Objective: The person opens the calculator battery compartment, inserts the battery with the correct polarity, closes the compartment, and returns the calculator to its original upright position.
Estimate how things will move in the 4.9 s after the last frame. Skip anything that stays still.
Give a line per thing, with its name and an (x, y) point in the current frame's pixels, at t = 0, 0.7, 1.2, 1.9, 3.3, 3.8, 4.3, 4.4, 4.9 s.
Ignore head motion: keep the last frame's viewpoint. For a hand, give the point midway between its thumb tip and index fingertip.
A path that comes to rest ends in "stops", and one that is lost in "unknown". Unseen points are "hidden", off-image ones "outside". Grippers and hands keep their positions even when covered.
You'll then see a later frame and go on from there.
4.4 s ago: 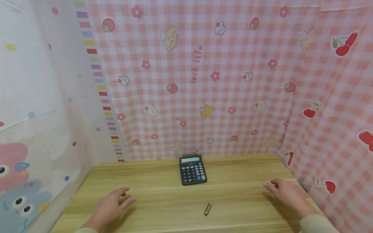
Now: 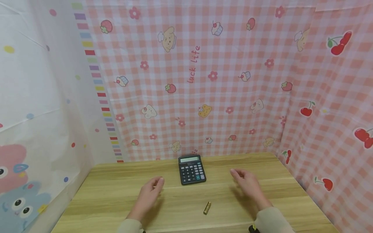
left hand: (164, 175) (171, 174) (176, 172) stops
right hand: (229, 167) (221, 167) (215, 167) (209, 168) (203, 167) stops

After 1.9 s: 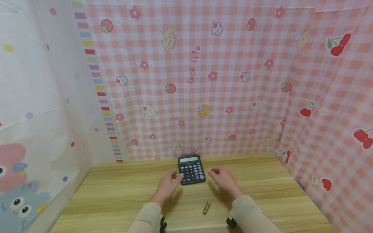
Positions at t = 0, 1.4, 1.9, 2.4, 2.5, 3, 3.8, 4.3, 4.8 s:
black calculator: (191, 170) (191, 170) (190, 170) (190, 168) (190, 168) (190, 167) (190, 164) (189, 162) (187, 162)
right hand: (208, 168) (203, 167) (203, 167) (201, 167) (201, 167) stops

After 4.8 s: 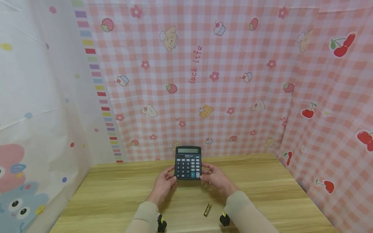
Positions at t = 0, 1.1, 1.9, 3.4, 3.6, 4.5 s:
black calculator: (188, 163) (190, 170) (187, 172) (183, 176) (183, 176) (183, 180)
left hand: (175, 169) (175, 176) (171, 178) (167, 182) stops
right hand: (199, 168) (202, 175) (200, 175) (197, 168) stops

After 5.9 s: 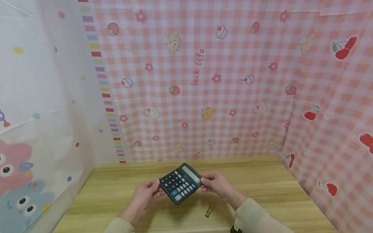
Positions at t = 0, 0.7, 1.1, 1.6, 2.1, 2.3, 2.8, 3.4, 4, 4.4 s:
left hand: (161, 178) (163, 180) (164, 180) (165, 180) (166, 181) (165, 180) (164, 178) (167, 182) (168, 185) (168, 186)

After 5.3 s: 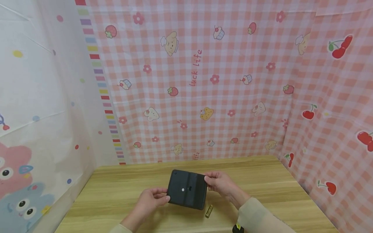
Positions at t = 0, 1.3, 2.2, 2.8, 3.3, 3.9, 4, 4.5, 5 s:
black calculator: (187, 190) (186, 195) (183, 204) (181, 206) (181, 207) (180, 207) (180, 207) (183, 209) (184, 210)
left hand: (169, 191) (170, 194) (173, 199) (180, 203) (180, 202) (178, 202) (178, 202) (181, 203) (183, 204)
right hand: (201, 175) (200, 179) (196, 186) (195, 188) (194, 187) (193, 186) (193, 186) (195, 188) (197, 189)

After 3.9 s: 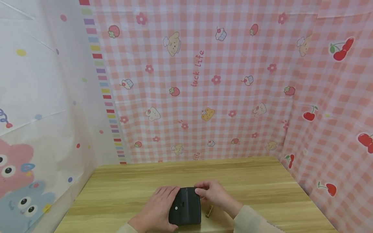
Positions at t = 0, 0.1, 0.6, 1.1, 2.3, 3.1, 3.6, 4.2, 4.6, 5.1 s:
left hand: (179, 202) (179, 202) (181, 203) (184, 204) (184, 204) (182, 202) (179, 208) stops
right hand: (193, 186) (194, 186) (196, 188) (197, 189) (197, 192) (198, 190) (203, 189) (195, 201) (190, 207) (189, 210)

